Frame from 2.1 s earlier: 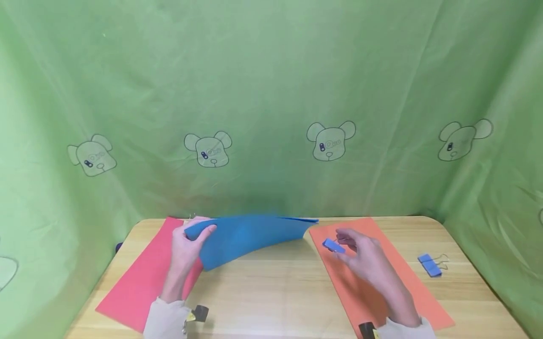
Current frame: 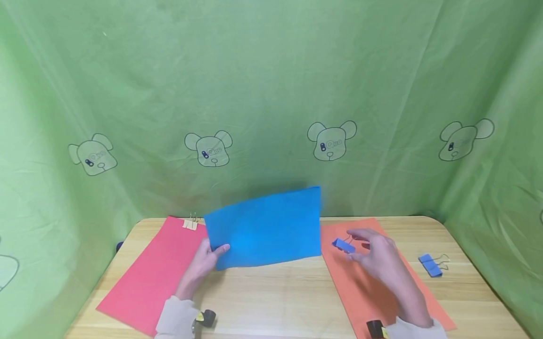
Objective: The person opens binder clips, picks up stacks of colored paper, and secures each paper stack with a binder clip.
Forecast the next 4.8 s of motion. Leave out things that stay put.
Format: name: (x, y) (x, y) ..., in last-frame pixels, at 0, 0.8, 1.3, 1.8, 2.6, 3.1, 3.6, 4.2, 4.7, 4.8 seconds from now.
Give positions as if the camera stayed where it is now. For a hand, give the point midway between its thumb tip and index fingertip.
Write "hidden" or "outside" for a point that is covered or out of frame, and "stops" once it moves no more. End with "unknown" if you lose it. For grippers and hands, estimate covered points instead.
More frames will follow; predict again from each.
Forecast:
blue paper stack: (266, 231) (265, 231) (268, 236) (270, 235) (272, 236) (273, 238) stops
blue binder clip: (344, 246) (337, 240) (340, 241) (342, 234) (342, 232) (341, 231) (337, 232) stops
right hand: (358, 242) (358, 236) (362, 233) (366, 229) (367, 227) (366, 226) (362, 226) (359, 227) stops

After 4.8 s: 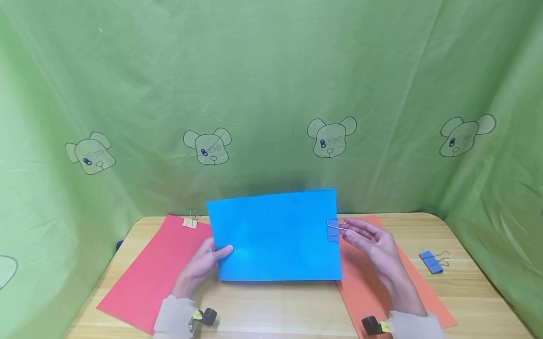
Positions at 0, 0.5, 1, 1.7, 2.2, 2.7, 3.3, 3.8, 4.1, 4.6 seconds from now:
blue paper stack: (276, 237) (275, 237) (274, 235) (276, 237) (279, 260) (285, 284) (286, 301) (282, 305) (273, 297) (258, 288)
blue binder clip: (333, 231) (333, 231) (333, 231) (333, 231) (332, 235) (325, 244) (309, 257) (298, 262) (285, 248) (262, 237)
left hand: (249, 243) (249, 243) (248, 243) (249, 245) (244, 248) (264, 266) (278, 262) (273, 254) (262, 248) (243, 242)
right hand: (358, 225) (358, 225) (358, 226) (358, 225) (356, 224) (344, 230) (324, 241) (315, 246) (323, 245) (351, 233)

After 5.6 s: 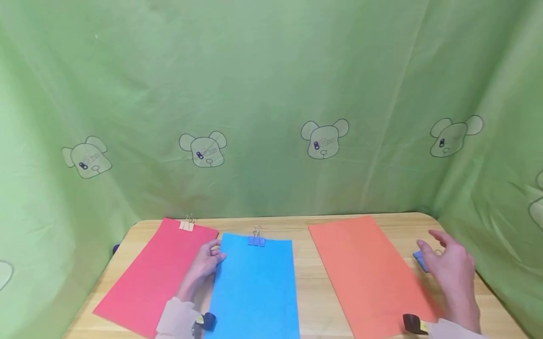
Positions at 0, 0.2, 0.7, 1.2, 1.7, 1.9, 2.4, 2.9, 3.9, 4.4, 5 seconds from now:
blue binder clip: (423, 261) (423, 261) (425, 261) (423, 261) (425, 264) (428, 265) (430, 263) (429, 263) (435, 259) (434, 264) (430, 261)
orange paper stack: (372, 273) (372, 273) (372, 273) (372, 273) (372, 273) (372, 273) (372, 273) (375, 274) (373, 276) (361, 269) (348, 255)
left hand: (239, 247) (237, 243) (242, 232) (280, 236) (327, 235) (339, 233) (346, 228) (346, 237) (339, 242) (333, 229) (320, 224)
right hand: (437, 233) (448, 235) (451, 249) (446, 251) (441, 253) (444, 252) (444, 248) (445, 248) (448, 248) (450, 254) (446, 254)

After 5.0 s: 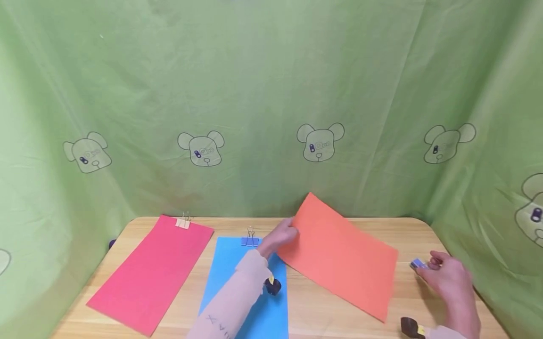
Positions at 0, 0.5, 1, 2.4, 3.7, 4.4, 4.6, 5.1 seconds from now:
blue binder clip: (418, 265) (413, 266) (413, 268) (411, 263) (394, 255) (380, 253) stops
orange paper stack: (339, 257) (343, 263) (341, 264) (349, 225) (317, 227) (286, 235) (283, 236) (281, 236)
left hand: (314, 225) (316, 235) (314, 237) (322, 229) (291, 228) (264, 236) (262, 237) (259, 238)
right hand: (436, 259) (430, 258) (429, 260) (424, 256) (410, 248) (399, 245) stops

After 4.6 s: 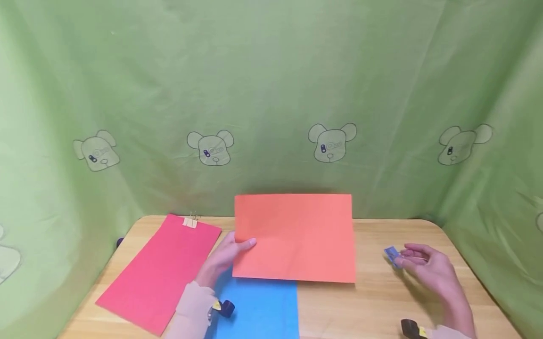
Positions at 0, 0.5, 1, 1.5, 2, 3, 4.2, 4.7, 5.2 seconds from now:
blue binder clip: (394, 256) (394, 256) (397, 263) (397, 257) (388, 246) (374, 238) (361, 235) (360, 235) (357, 234)
right hand: (412, 250) (414, 246) (412, 250) (412, 249) (408, 241) (397, 235) (386, 232) (384, 232) (381, 232)

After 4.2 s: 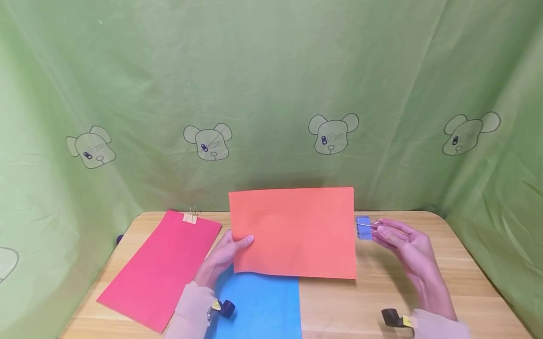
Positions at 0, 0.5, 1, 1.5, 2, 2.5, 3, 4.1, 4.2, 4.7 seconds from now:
orange paper stack: (294, 233) (293, 233) (295, 234) (298, 233) (299, 232) (299, 232) (298, 230) (299, 231) (302, 232) (318, 247)
left hand: (268, 236) (269, 236) (270, 237) (273, 237) (274, 237) (275, 236) (274, 235) (274, 237) (276, 239) (284, 249)

